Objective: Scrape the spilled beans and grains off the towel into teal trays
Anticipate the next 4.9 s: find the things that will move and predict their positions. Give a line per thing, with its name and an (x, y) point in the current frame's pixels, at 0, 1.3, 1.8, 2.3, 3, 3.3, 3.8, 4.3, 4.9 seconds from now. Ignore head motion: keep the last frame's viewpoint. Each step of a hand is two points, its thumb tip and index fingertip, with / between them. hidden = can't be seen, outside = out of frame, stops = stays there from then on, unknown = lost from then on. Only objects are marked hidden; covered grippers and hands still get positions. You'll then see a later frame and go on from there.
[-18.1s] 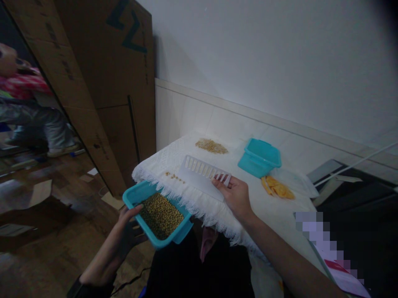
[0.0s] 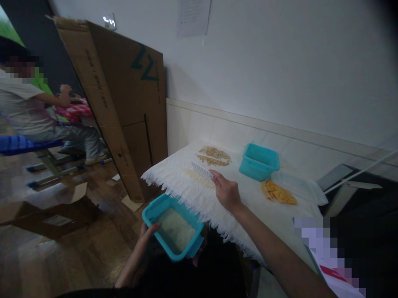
white slotted scraper: (203, 173) (192, 171) (225, 179) (215, 195) (236, 192) (233, 192) (227, 197) (232, 195) (215, 207)
right hand: (215, 178)/(208, 171) (202, 173)/(193, 168) (236, 184)/(229, 176) (231, 204)/(217, 195) (248, 182)/(249, 182) (245, 182)/(246, 183) (238, 190)/(238, 186) (243, 188)/(244, 185) (229, 196)/(227, 191)

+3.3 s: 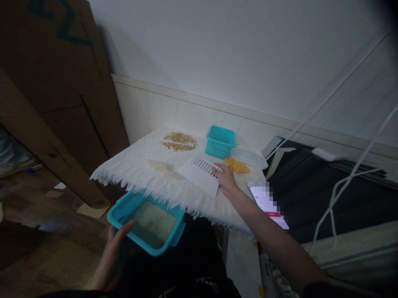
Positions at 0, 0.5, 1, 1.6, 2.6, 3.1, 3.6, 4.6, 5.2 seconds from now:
teal tray of rice: (147, 223) (148, 222) (149, 222) (150, 222) (145, 222) (142, 221) (141, 222) (138, 221) (136, 219)
white slotted scraper: (200, 175) (195, 180) (198, 178) (182, 193) (186, 182) (173, 189) (197, 173) (180, 170) (172, 172)
pile of spilled white rice: (164, 168) (160, 168) (159, 169) (159, 169) (154, 169) (147, 169) (147, 169) (152, 172) (153, 175)
left hand: (137, 217)/(133, 213) (137, 217)/(128, 214) (134, 218)/(126, 215) (135, 217)/(125, 215) (128, 217)/(121, 217) (125, 217)/(118, 217) (123, 219)/(115, 219) (121, 220)/(114, 219) (118, 218)/(109, 219)
right hand: (209, 164)/(210, 164) (203, 172)/(203, 168) (207, 169)/(209, 166) (194, 180)/(193, 175) (193, 171)/(195, 169) (183, 176)/(183, 173) (205, 162)/(207, 160) (188, 162)/(190, 158) (180, 161)/(182, 158)

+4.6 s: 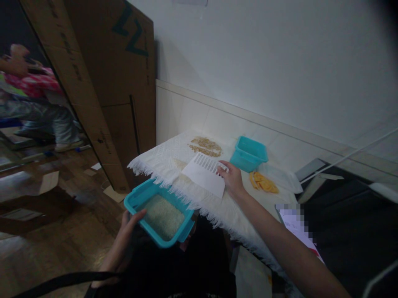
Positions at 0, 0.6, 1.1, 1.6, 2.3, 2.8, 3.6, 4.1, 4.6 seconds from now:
white slotted scraper: (205, 174) (197, 174) (195, 170) (189, 176) (215, 167) (214, 169) (207, 177) (205, 174) (200, 175)
pile of spilled white rice: (183, 170) (181, 173) (183, 178) (183, 189) (185, 167) (185, 167) (182, 168) (180, 170) (179, 170)
left hand: (146, 208)/(139, 206) (145, 205)/(136, 204) (149, 204)/(142, 202) (151, 206)/(141, 205) (152, 206)/(143, 204) (156, 206)/(148, 204) (157, 206)/(150, 204) (154, 206)/(146, 205) (154, 206)/(146, 206)
right hand: (216, 167)/(216, 164) (208, 165)/(208, 162) (204, 163)/(206, 160) (200, 170)/(199, 166) (228, 158)/(227, 159) (224, 163)/(226, 163) (211, 168)/(217, 168) (212, 164)/(217, 165) (209, 163)/(211, 165)

